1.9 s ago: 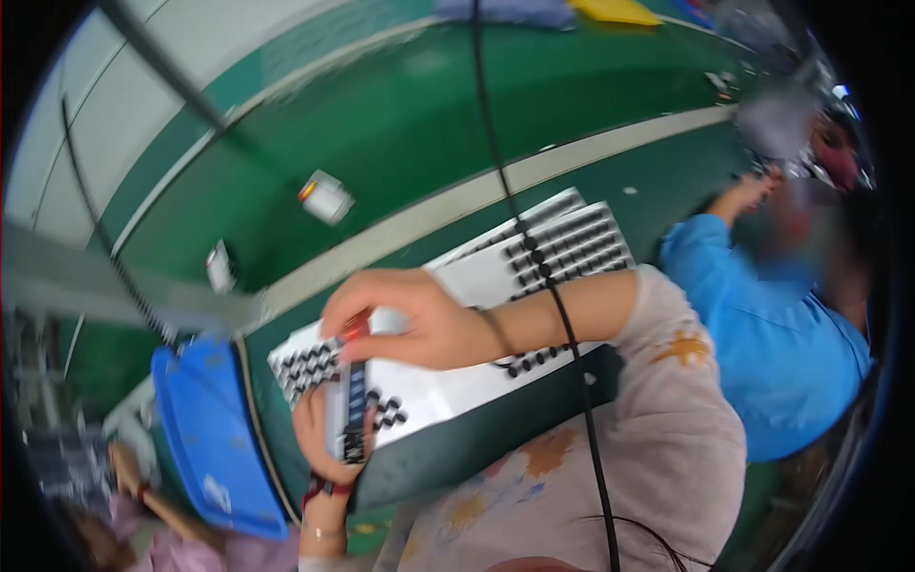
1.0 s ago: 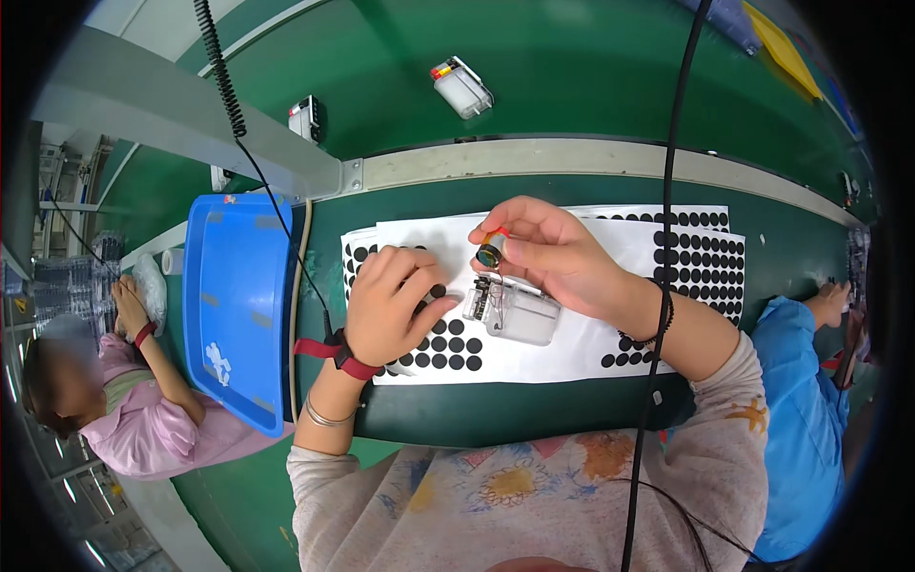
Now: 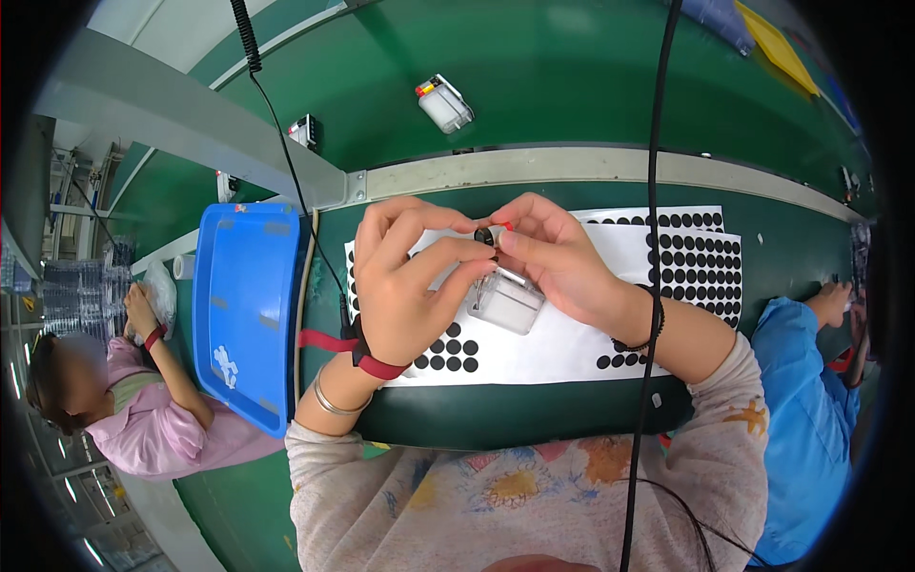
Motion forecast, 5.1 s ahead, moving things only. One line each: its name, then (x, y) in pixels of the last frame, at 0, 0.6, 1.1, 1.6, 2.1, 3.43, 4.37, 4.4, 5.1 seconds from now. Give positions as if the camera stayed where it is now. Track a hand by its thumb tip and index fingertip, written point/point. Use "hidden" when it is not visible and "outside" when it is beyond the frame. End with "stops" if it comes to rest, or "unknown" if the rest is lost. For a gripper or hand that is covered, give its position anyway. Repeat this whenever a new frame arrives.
clear plastic device with wired battery: (505, 296) (508, 303) (499, 305) (494, 311) (487, 253) (508, 234) (518, 257) (519, 257) (536, 244)
round black sticker: (483, 235) (494, 255) (487, 258) (492, 305) (516, 204) (524, 243) hidden hidden hidden
left hand: (479, 263)/(478, 251) (479, 267)/(474, 253) (493, 284)/(488, 225) (502, 328)/(492, 278) (497, 252)/(484, 203) (540, 319)/(544, 245) (498, 261)/(514, 240) (499, 260)/(508, 237) (525, 260)/(509, 216)
right hand: (506, 235)/(496, 222) (507, 249)/(491, 237) (507, 261)/(497, 240) (516, 313)/(507, 286) (538, 214)/(537, 191) (506, 276)/(510, 216) (518, 291)/(510, 223) (518, 290)/(512, 222) (524, 289)/(529, 217)

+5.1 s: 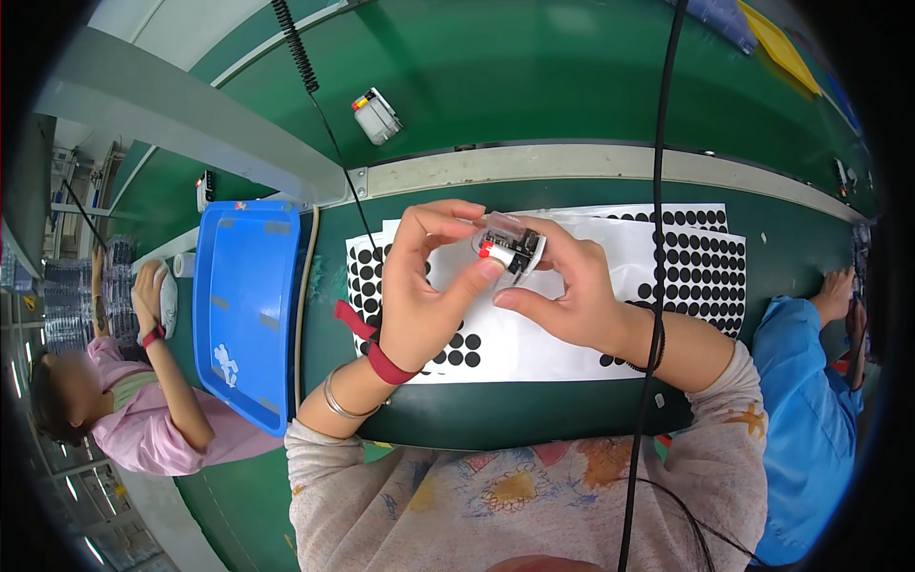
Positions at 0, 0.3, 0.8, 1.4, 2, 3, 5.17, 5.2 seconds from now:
clear plastic device with wired battery: (508, 250) (517, 276) (517, 278) (547, 271) (526, 266) (539, 241) (551, 285) (551, 285)
small translucent white plastic piece: hidden hidden hidden (228, 338) (239, 354) (467, 227) hidden hidden
left hand: (495, 267)/(478, 221) (514, 307)/(509, 242) (497, 292)/(469, 216) (230, 349)/(223, 336) (234, 348)/(229, 344) (463, 234)/(455, 212) (530, 329)/(526, 267) (532, 332)/(527, 267)
right hand: (495, 296)/(500, 221) (510, 317)/(508, 254) (539, 263)/(514, 240) (555, 223)/(535, 234) (536, 229)/(512, 227) (510, 268)/(519, 222) (529, 316)/(524, 278) (532, 312)/(525, 275)

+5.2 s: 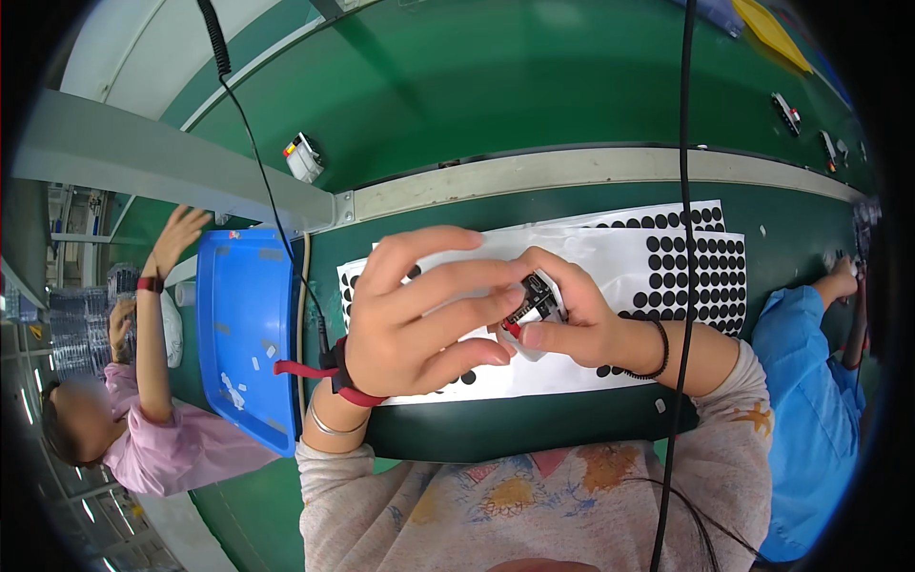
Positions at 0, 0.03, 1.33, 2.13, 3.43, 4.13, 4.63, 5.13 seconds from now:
clear plastic device with wired battery: (530, 310) (530, 310) (551, 330) (549, 313) (526, 83) stops
clear plastic device with wired battery: (786, 114) (786, 114) (786, 114) (786, 114) (773, 109) (510, 255) (516, 320) (518, 317)
round black sticker: hidden hidden hidden hidden hidden hidden (431, 298) (489, 274)
left hand: (513, 356)/(505, 291) (515, 360)/(507, 291) (522, 337)/(515, 314) (521, 330)/(498, 276) (422, 353)/(432, 321) (440, 325)/(442, 310) (429, 308)/(420, 294) (474, 288)/(468, 274)
right hand: (513, 341)/(506, 300) (516, 337)/(507, 298) (557, 295)/(506, 324) (544, 256)/(497, 281) (781, 123)/(782, 121) (534, 178)/(496, 185) (496, 260)/(464, 262) (501, 248)/(469, 249)

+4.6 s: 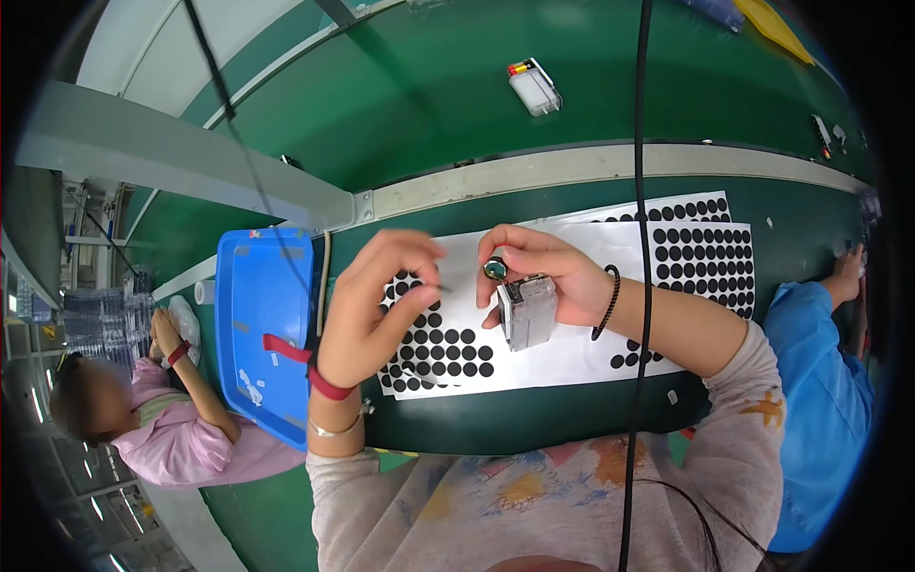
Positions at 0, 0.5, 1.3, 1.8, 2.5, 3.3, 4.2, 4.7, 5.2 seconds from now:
clear plastic device with wired battery: (525, 307) (527, 308) (524, 296) (477, 254) (495, 282) (494, 272) (493, 260) (496, 249) (502, 251)
round black sticker: (443, 289) (498, 265) (510, 238) (500, 229) (519, 303) (479, 253) hidden hidden hidden
left hand: (441, 298)/(433, 284) (484, 279)/(478, 264) (497, 290)/(455, 235) (487, 272)/(470, 192) (482, 279)/(504, 238) (490, 267)/(458, 233) (479, 263)/(460, 240) (484, 263)/(459, 246) (493, 260)/(473, 246)
right hand: (504, 251)/(474, 255) (509, 240)/(479, 243) (509, 255)/(512, 233) (518, 258)/(526, 228) (494, 315)/(485, 205) (498, 295)/(486, 219) (497, 289)/(508, 222) (497, 285)/(501, 201) (496, 288)/(500, 210)

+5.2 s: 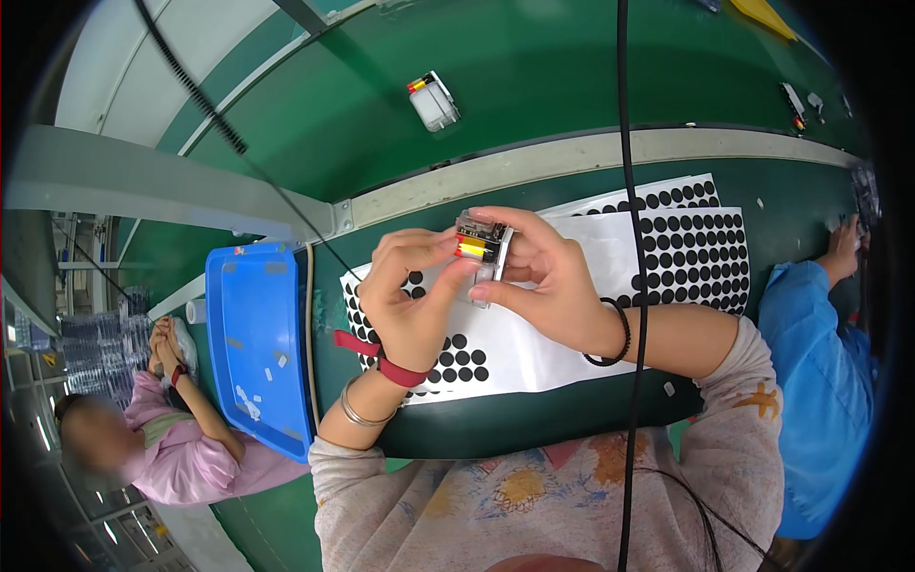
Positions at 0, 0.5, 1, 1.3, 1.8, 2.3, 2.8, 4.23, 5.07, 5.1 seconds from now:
clear plastic device with wired battery: (482, 253) (502, 267) (500, 265) (505, 259) (512, 261) (516, 263) (520, 201) (421, 114) stops
clear plastic device with wired battery: (792, 104) (792, 104) (792, 104) (792, 104) (792, 104) (792, 104) (792, 104) (737, 69) (454, 302) (455, 303)
left hand: (473, 263)/(451, 251) (474, 266)/(469, 253) (456, 275)/(459, 252) (467, 283)/(467, 250) (481, 282)/(481, 250) (405, 275)/(388, 237) (299, 357)/(289, 349) (265, 354)/(262, 354) (408, 258)/(395, 252) (409, 259)/(396, 253)
right hand: (477, 292)/(476, 212) (488, 267)/(482, 215) (495, 270)/(484, 226) (494, 285)/(485, 220) (492, 287)/(487, 221) (529, 229)/(513, 204) (543, 157)/(518, 156) (735, 64)/(746, 62) (474, 302)/(462, 288) (472, 304)/(462, 289)

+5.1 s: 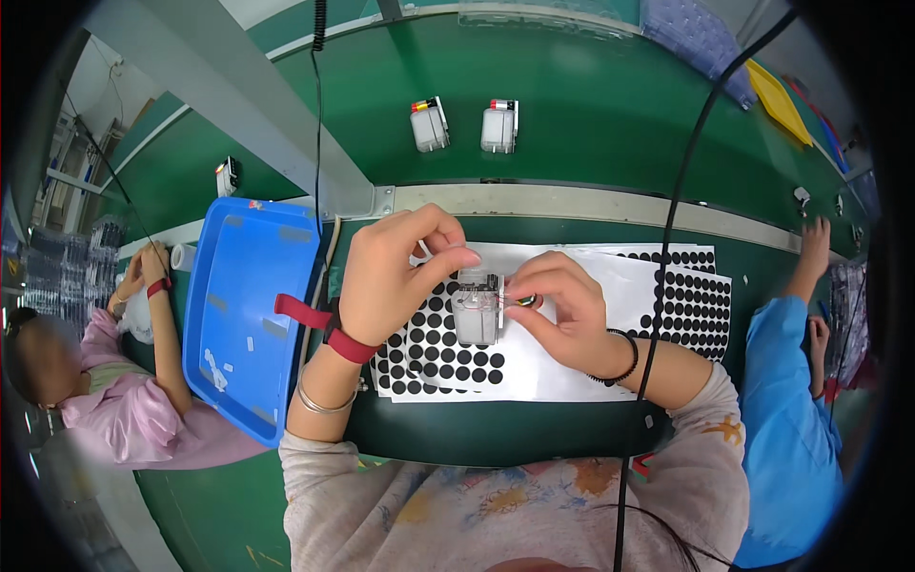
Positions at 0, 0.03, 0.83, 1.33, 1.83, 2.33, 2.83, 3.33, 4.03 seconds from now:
clear plastic device with wired battery: (480, 307) (481, 308) (500, 313) (512, 304) (512, 287) (495, 282) (497, 289) stops
small translucent white plastic piece: (466, 257) (466, 257) (460, 247) (466, 239) (465, 237) (453, 226) (481, 263) (489, 281) (484, 279)
left hand: (460, 253)/(450, 245) (461, 255)/(450, 246) (457, 248)/(457, 235) (459, 246)/(466, 229) (457, 246)/(457, 229) (441, 227)/(452, 218) (478, 283)/(476, 265) (473, 298)/(480, 281) (461, 301)/(461, 286)
right hand: (513, 308)/(510, 293) (511, 310)/(511, 293) (511, 306)/(510, 268) (502, 319)/(512, 284) (496, 310)/(500, 254) (501, 300)/(487, 239) (502, 315)/(509, 240) (498, 321)/(504, 247) (503, 317)/(505, 237)

